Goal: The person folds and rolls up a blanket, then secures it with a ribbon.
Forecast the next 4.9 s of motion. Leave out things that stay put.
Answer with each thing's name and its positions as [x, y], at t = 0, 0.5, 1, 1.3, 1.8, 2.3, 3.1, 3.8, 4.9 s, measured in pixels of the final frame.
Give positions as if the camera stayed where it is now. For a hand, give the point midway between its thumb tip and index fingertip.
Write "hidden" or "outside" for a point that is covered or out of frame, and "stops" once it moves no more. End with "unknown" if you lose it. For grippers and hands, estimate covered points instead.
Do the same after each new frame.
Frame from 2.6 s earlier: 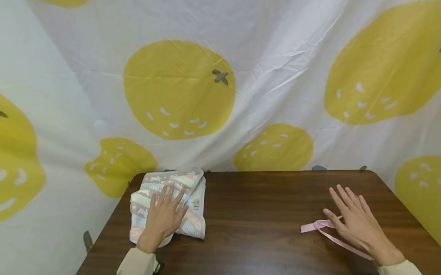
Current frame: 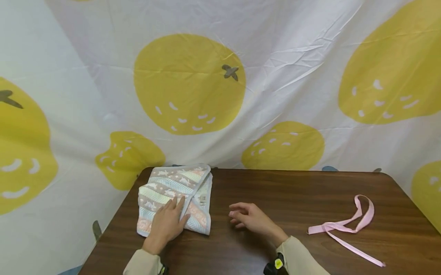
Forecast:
pastel striped bunny blanket: [175, 199] [175, 199] [177, 198] [175, 199] [172, 197] [183, 202] [206, 211] [216, 221] [216, 221]
left hand: [191, 202] [188, 201] [170, 193] [158, 189] [137, 189] [133, 200] [145, 217] [154, 216] [167, 201]
right hand: [232, 206] [214, 213] [209, 214] [208, 213] [223, 204] [249, 197] [290, 203] [294, 224] [267, 193]

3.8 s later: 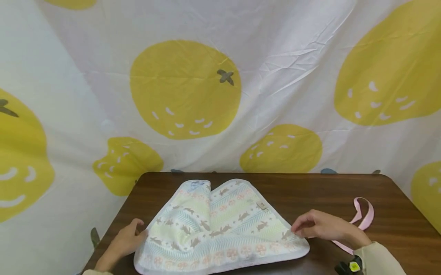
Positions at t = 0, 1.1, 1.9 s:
left hand: [152, 222] [166, 206] [167, 204]
right hand: [293, 227] [266, 197] [269, 195]

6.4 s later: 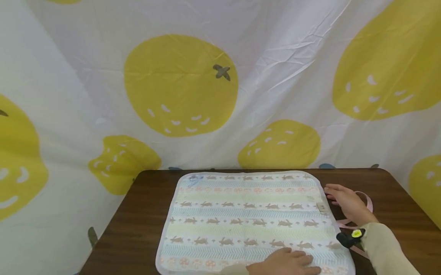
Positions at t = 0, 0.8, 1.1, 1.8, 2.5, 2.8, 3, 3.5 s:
pastel striped bunny blanket: [251, 218] [251, 218] [251, 218] [252, 217] [274, 217] [280, 214] [277, 212] hidden
left hand: outside outside [327, 270] [327, 250] [339, 238] [338, 233] [320, 233] unknown

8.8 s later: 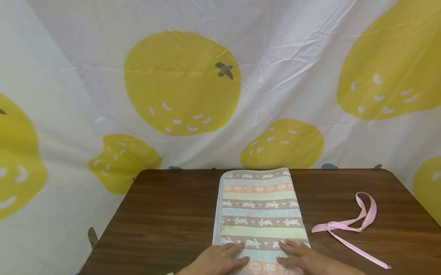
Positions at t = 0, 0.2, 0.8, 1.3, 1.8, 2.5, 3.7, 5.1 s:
left hand: [247, 263] [245, 270] [244, 265] [242, 245] [241, 237] [240, 235] [247, 243] [246, 246]
right hand: [281, 263] [282, 267] [284, 271] [290, 261] [288, 247] [286, 241] [285, 247] [290, 245]

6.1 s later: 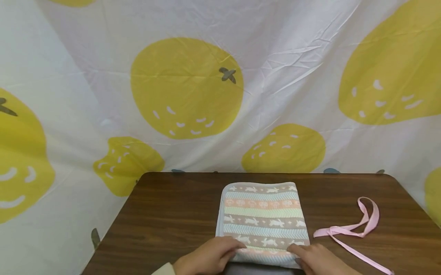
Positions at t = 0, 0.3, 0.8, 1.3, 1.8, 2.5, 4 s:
left hand: [244, 245] [242, 240] [241, 235] [241, 235] [244, 245] [241, 240] [244, 245]
right hand: [290, 249] [288, 243] [288, 241] [285, 256] [287, 249] [287, 245] [293, 249]

